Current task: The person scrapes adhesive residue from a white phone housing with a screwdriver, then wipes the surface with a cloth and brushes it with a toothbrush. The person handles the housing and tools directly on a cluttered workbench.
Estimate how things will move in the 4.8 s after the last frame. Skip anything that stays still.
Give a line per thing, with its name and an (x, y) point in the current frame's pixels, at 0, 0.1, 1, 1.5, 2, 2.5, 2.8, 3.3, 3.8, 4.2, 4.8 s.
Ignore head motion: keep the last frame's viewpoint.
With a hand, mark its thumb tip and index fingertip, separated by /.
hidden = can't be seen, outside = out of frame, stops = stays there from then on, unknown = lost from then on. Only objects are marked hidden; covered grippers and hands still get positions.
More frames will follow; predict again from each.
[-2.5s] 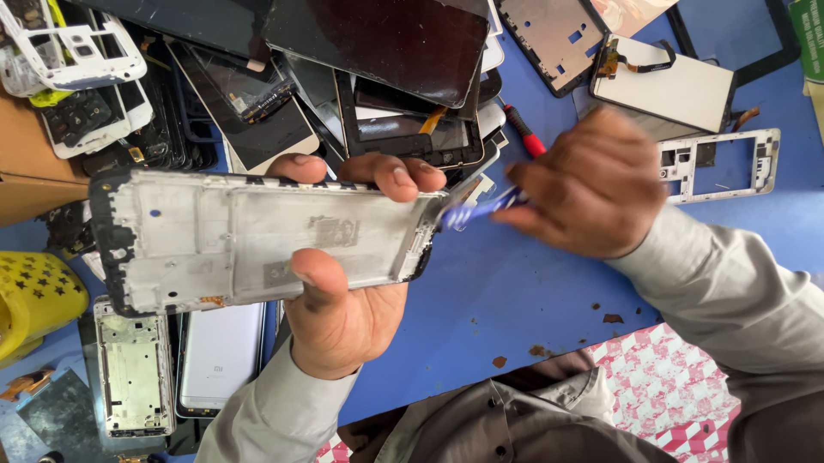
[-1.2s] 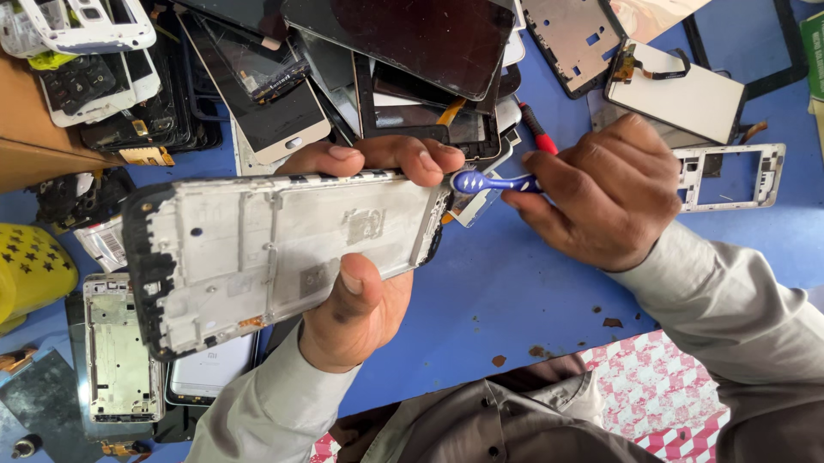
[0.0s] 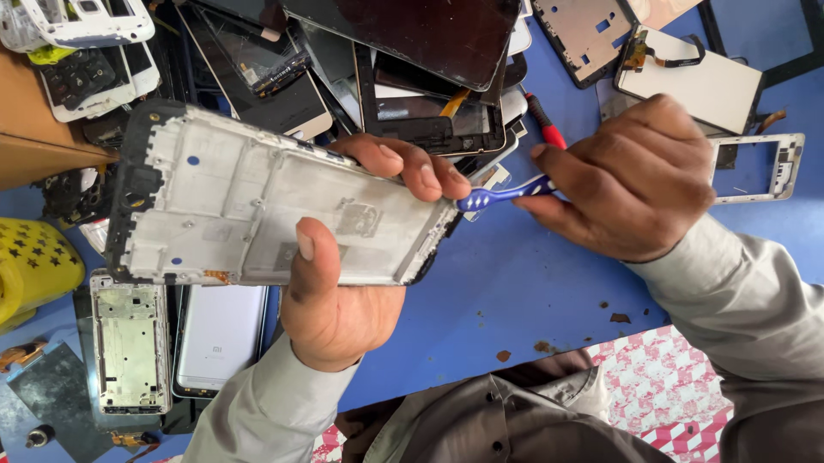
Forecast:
white phone housing with black edges: (277, 206) (284, 203) (277, 192) (278, 194) (280, 224) (290, 258) (277, 241) (275, 266) (267, 253) (257, 219) (269, 207)
blue toothbrush with pink figure handle: (543, 185) (542, 183) (526, 190) (513, 191) (514, 189) (506, 196) (500, 202) (496, 210) (505, 234) (501, 213) (504, 235)
left hand: (308, 235)/(396, 196) (295, 248)/(403, 187) (236, 228)/(365, 188) (270, 230)/(380, 192) (283, 269)/(384, 193) (330, 292)/(386, 189) (303, 284)/(379, 190) (274, 323)/(380, 190) (246, 304)/(377, 202) (220, 267)/(364, 204) (197, 252)/(364, 189)
right hand: (505, 196)/(547, 160) (506, 198)/(548, 155) (496, 204)/(531, 165) (488, 204)/(516, 171) (493, 200)/(519, 169) (477, 211)/(504, 176) (475, 223)/(506, 189) (484, 232)/(508, 200) (493, 256)/(507, 222) (485, 238)/(508, 205) (463, 258)/(491, 206)

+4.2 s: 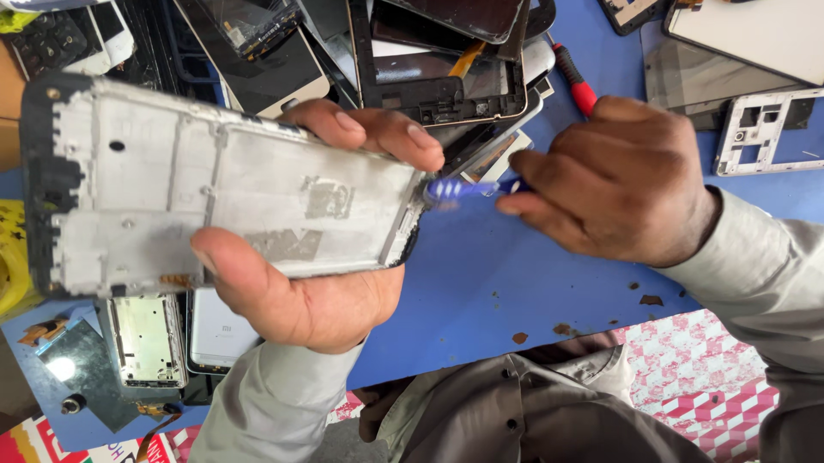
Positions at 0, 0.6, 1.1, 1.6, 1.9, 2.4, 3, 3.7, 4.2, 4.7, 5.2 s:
white phone housing with black edges: (232, 193) (246, 179) (324, 204) (333, 208) (388, 212) (484, 212) (393, 168) (375, 154) (375, 157) (369, 159) (362, 174)
blue toothbrush with pink figure handle: (515, 186) (517, 215) (529, 205) (512, 223) (641, 151) outside (633, 16) (593, 67) stops
red and black screwdriver: (577, 85) (577, 85) (577, 85) (577, 85) (577, 85) (577, 85) (577, 85) (582, 93) outside (613, 133) (531, 219)
left hand: (191, 249)/(358, 173) (170, 231)/(356, 157) (253, 277)/(448, 148) (277, 306)/(443, 145) (322, 295)/(475, 155) (423, 256)/(527, 194) (305, 180)/(454, 121) (286, 190)/(434, 121) (280, 184)/(428, 112) (290, 218)/(445, 128) (389, 198)/(423, 118)
right hand: (498, 210)/(526, 173) (473, 233)/(507, 175) (499, 216)/(534, 168) (488, 237)/(522, 183) (618, 153)/(636, 101) outside (598, 25)/outside (556, 93)/(583, 75) (643, 17)/(647, 25) (628, 136)/(662, 102) (513, 218)/(504, 222)

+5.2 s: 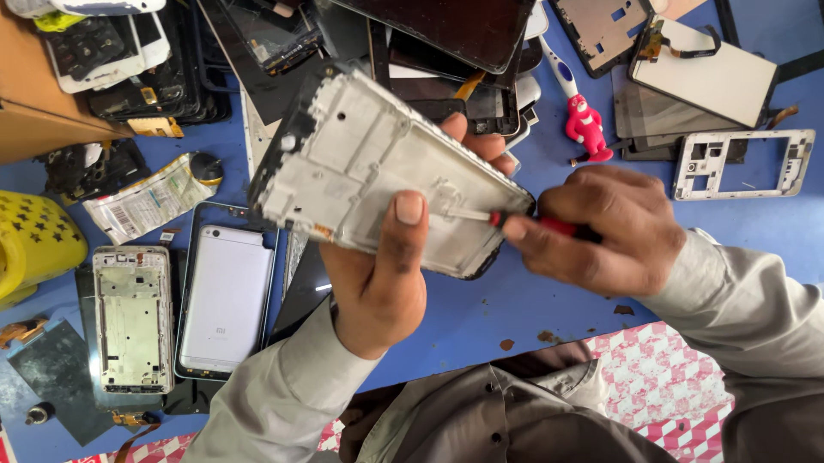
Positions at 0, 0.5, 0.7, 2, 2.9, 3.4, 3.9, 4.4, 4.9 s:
white phone housing with black edges: (386, 177) (396, 178) (400, 181) (414, 187) (405, 186) (401, 184) (407, 185) (420, 192) (417, 190)
red and black screwdriver: (530, 224) (535, 208) (533, 225) (542, 227) (539, 224) (533, 229) (548, 213) (557, 214) (554, 211)
left hand: (413, 197)/(439, 132) (421, 205)/(436, 126) (426, 209)/(443, 129) (439, 219)/(455, 134) (426, 211)/(446, 132) (419, 209)/(439, 133) (429, 217)/(447, 134) (447, 228)/(464, 136) (443, 226)/(460, 131)
right hand: (511, 226)/(507, 225) (519, 215)/(520, 202) (505, 236)/(510, 220) (509, 237)/(517, 224) (507, 230)/(514, 215) (508, 233)/(511, 222) (507, 224)/(524, 206) (516, 220)/(535, 205) (517, 219)/(534, 205)

